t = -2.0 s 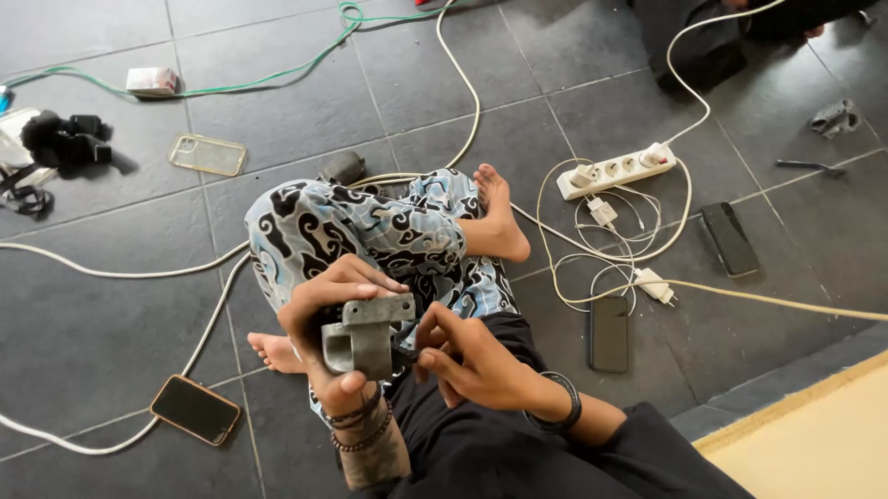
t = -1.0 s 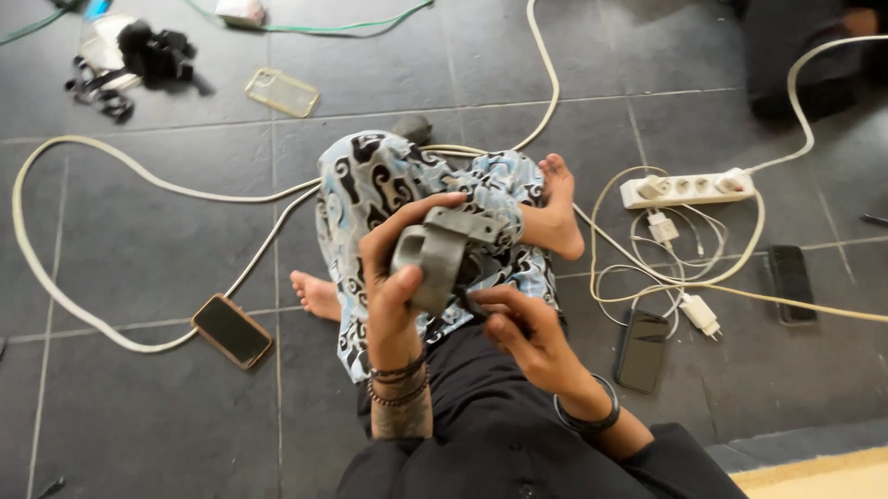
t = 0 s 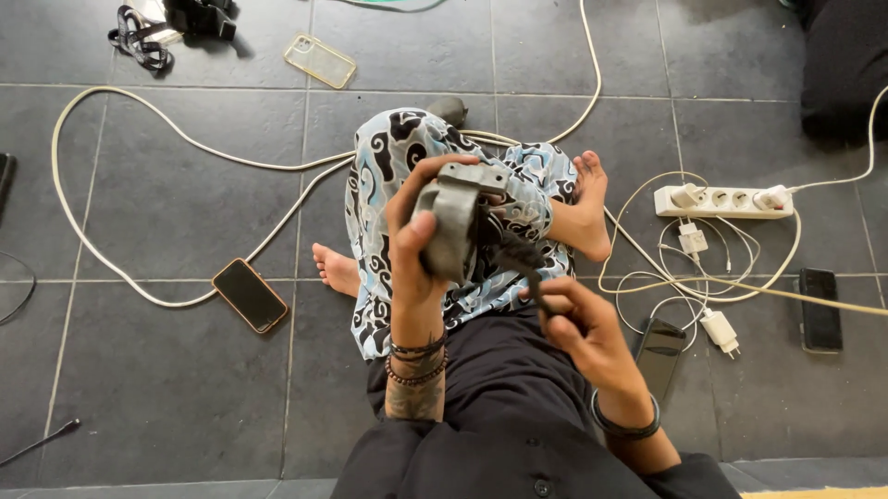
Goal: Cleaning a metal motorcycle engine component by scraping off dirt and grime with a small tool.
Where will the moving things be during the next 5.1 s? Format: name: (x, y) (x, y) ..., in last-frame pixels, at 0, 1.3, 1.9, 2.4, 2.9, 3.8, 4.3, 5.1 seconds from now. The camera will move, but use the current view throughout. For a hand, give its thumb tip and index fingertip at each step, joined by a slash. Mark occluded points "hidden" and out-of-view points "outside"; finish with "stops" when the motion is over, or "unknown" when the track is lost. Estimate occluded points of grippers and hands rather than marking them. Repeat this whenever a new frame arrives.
gray metal engine component: (459, 223) (520, 235) (521, 241) (502, 246) (483, 240) (495, 238) (464, 228) (474, 238)
small black cleaning brush: (534, 286) (542, 288) (536, 276) (532, 282) (520, 292) (537, 292) (523, 287) (516, 293)
left hand: (429, 220)/(482, 162) (537, 259)/(538, 190) (529, 267)/(536, 196) (503, 270)/(506, 189) (479, 265)/(483, 182) (483, 254)/(506, 180) (414, 210)/(469, 158) (447, 246)/(493, 177)
right hand: (549, 317)/(529, 291) (571, 292)/(542, 307) (541, 284)/(536, 279) (543, 280)/(534, 274) (541, 306)/(542, 295) (555, 300)/(533, 298) (549, 311)/(533, 304) (528, 312)/(529, 301)

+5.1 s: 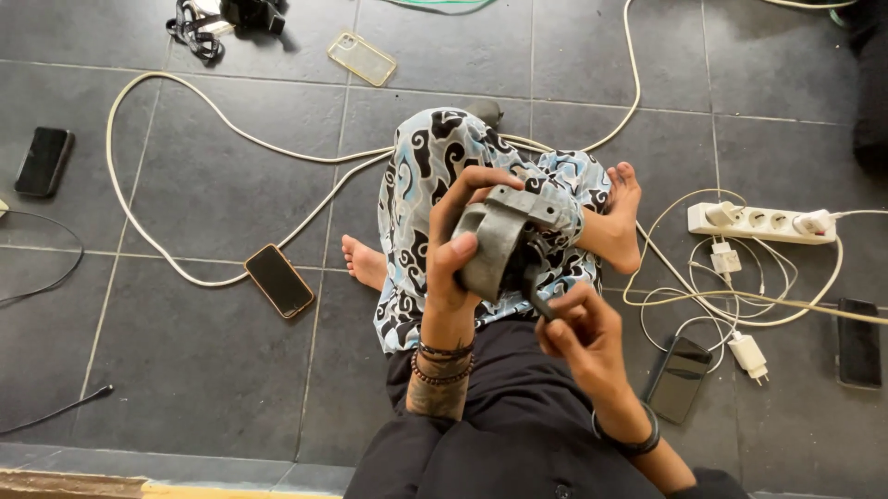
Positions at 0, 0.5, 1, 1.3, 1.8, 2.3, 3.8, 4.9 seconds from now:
gray metal engine component: (499, 240) (499, 233) (497, 233) (489, 239) (488, 239) (481, 243) (495, 246) (510, 258)
small black cleaning brush: (538, 301) (543, 297) (546, 295) (543, 292) (538, 291) (531, 300) (565, 277) (567, 294)
left hand: (473, 246)/(522, 183) (477, 238)/(515, 178) (472, 240)/(513, 178) (464, 244)/(509, 179) (461, 249)/(498, 180) (460, 252)/(486, 183) (480, 263)/(503, 192) (510, 275)/(529, 206)
right hand: (550, 320)/(551, 310) (558, 314)/(558, 304) (559, 309)/(558, 301) (557, 308)/(555, 299) (543, 310)/(551, 301) (540, 318)/(545, 309) (573, 294)/(559, 262) (573, 302)/(577, 291)

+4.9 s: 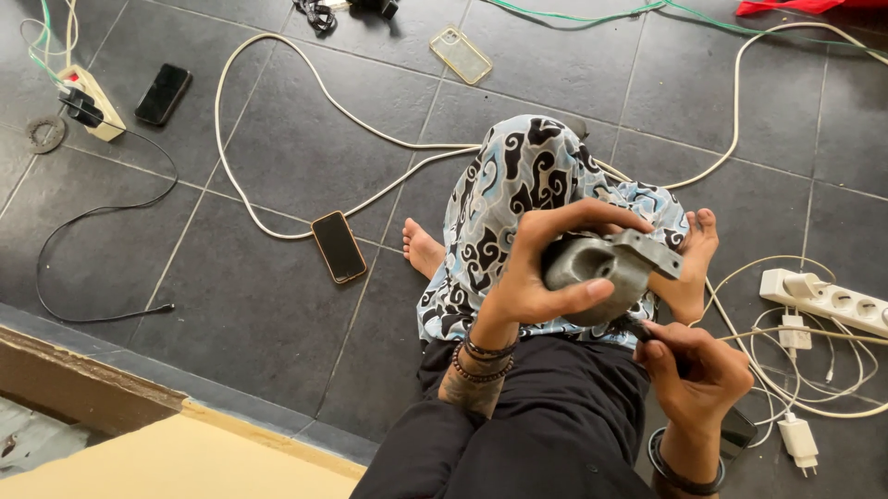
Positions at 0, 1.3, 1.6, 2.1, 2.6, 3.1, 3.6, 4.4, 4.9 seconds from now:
gray metal engine component: (606, 276) (623, 264) (623, 264) (614, 256) (590, 248) (623, 264) (619, 266) (611, 274) (591, 257)
small black cleaning brush: (640, 331) (613, 327) (696, 294) (606, 315) (610, 301) (609, 318) (618, 330) (633, 330) (622, 333)
left hand: (603, 293)/(638, 230) (624, 286)/(656, 215) (619, 284)/(641, 216) (609, 280)/(625, 209) (584, 262)/(595, 194) (615, 285)/(633, 218) (630, 291)/(649, 230) (621, 301)/(655, 237) (586, 267)/(636, 213)
right hand: (644, 341)/(651, 330) (624, 336)/(609, 328) (691, 331)/(676, 321) (619, 328)/(615, 325) (632, 333)/(626, 328) (623, 332)/(616, 335) (616, 350)/(619, 318) (648, 340)/(634, 320) (639, 346)/(628, 333)

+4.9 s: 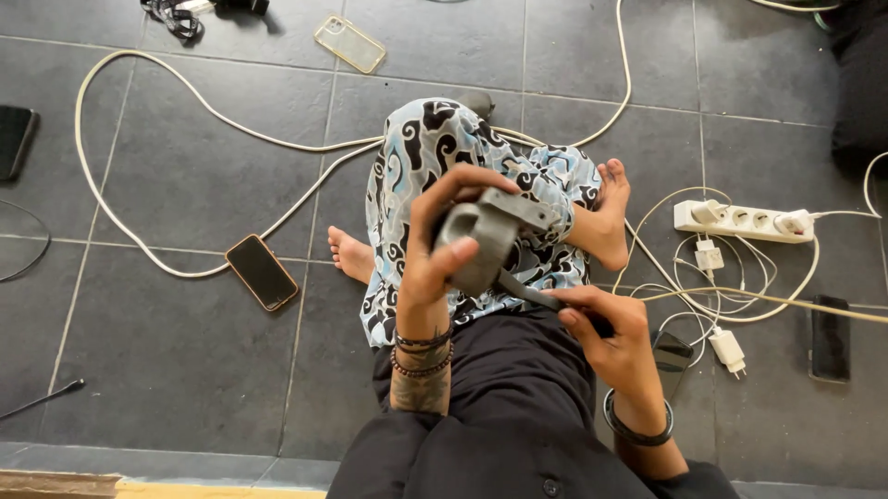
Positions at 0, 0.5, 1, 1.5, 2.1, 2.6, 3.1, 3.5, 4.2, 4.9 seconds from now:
gray metal engine component: (486, 240) (498, 240) (514, 235) (508, 233) (522, 240) (489, 236) (485, 235) (479, 232) stops
small black cleaning brush: (541, 298) (553, 283) (553, 285) (564, 278) (567, 281) (546, 280) (545, 282) (539, 284) (536, 280) (540, 271)
left hand: (480, 255)/(523, 183) (498, 255)/(534, 182) (523, 248)/(533, 188) (519, 247)/(529, 184) (524, 255)/(548, 192) (480, 246)/(506, 176) (467, 245)/(507, 172) (449, 231)/(502, 167) (435, 228)/(480, 160) (451, 242)/(505, 171)
right hand: (558, 307)/(546, 297) (561, 291)/(552, 281) (553, 296)/(556, 273) (568, 293)/(568, 271) (568, 296)/(569, 274) (561, 302)/(561, 280) (561, 304)/(558, 284) (558, 303)/(554, 285) (551, 298)/(549, 285) (554, 283)/(546, 274)

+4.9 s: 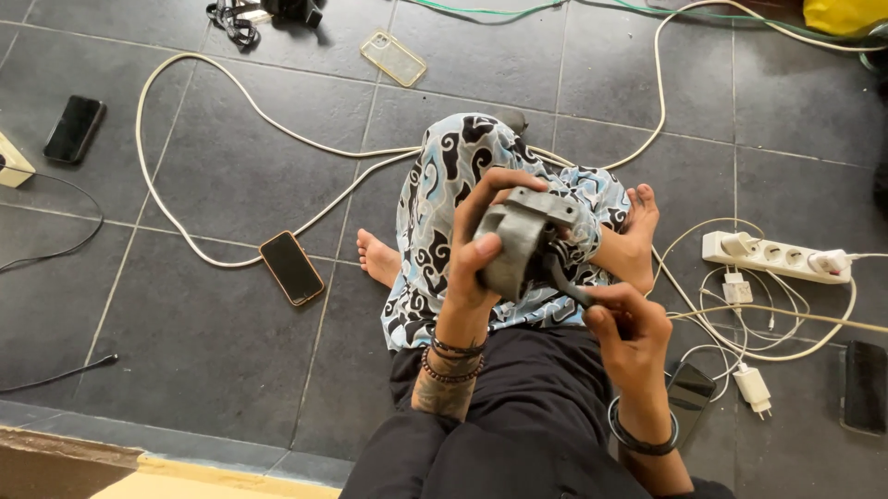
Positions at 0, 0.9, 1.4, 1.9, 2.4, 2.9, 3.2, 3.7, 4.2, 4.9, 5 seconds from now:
gray metal engine component: (518, 243) (547, 275) (534, 258) (540, 247) (557, 261) (554, 256) (567, 265) (558, 262) (562, 259) (566, 264) (563, 268)
small black cleaning brush: (573, 291) (592, 321) (586, 300) (597, 292) (593, 293) (594, 297) (603, 296) (595, 303) (604, 289) (601, 290) (596, 299)
left hand: (495, 252)/(549, 190) (564, 297)/(587, 233) (535, 269)/(570, 207) (554, 255)/(570, 194) (575, 269)/(598, 209) (569, 263)/(590, 203) (584, 274)/(609, 214) (569, 269)/(596, 213) (572, 266)/(604, 209) (576, 264)/(610, 215) (574, 276)/(604, 221)
right hand: (587, 303)/(579, 295) (603, 323)/(591, 311) (583, 323)/(585, 291) (586, 293)/(597, 291) (580, 290)/(590, 286) (589, 288)/(599, 289) (589, 290)/(601, 290) (586, 299)/(600, 297) (596, 287)/(611, 285) (589, 284)/(600, 283) (585, 295)/(594, 292)

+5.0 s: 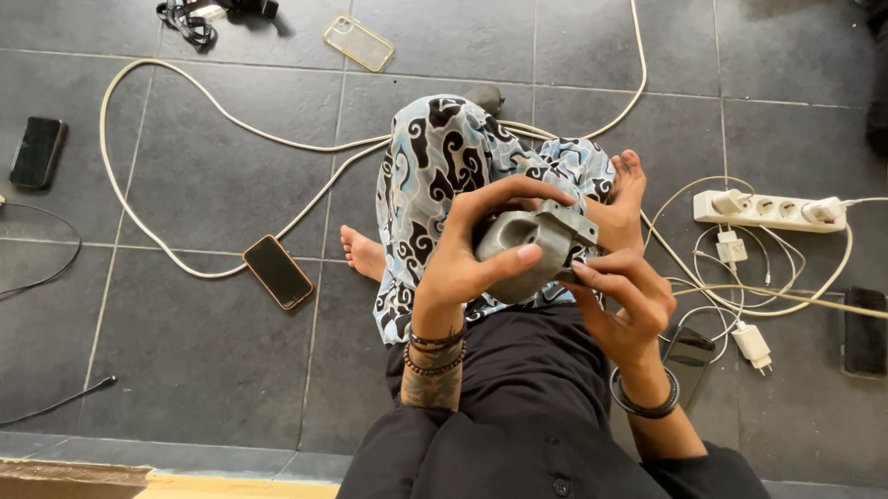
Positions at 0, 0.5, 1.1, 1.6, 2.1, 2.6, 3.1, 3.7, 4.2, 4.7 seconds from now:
gray metal engine component: (530, 251) (525, 240) (522, 241) (535, 246) (542, 236) (508, 224) (519, 225) (465, 225) (459, 233) (508, 246)
small black cleaning brush: (573, 276) (580, 259) (579, 263) (573, 270) (568, 275) (624, 239) (572, 268) (540, 286) (548, 299) (543, 306)
left hand: (541, 260)/(571, 197) (536, 245)/(565, 184) (536, 251)/(560, 188) (545, 261)/(578, 198) (560, 247)/(575, 184) (516, 218)/(526, 161) (536, 229)/(539, 168) (424, 228)/(470, 161) (412, 235)/(466, 169) (486, 258)/(539, 190)
right hand: (562, 273)/(571, 269) (573, 253)/(583, 251) (575, 258)/(582, 256) (563, 265)/(571, 260) (559, 275)/(565, 273) (632, 268)/(628, 265) (581, 274)/(574, 265) (566, 306)/(555, 300) (571, 317)/(555, 314) (561, 318)/(548, 308)

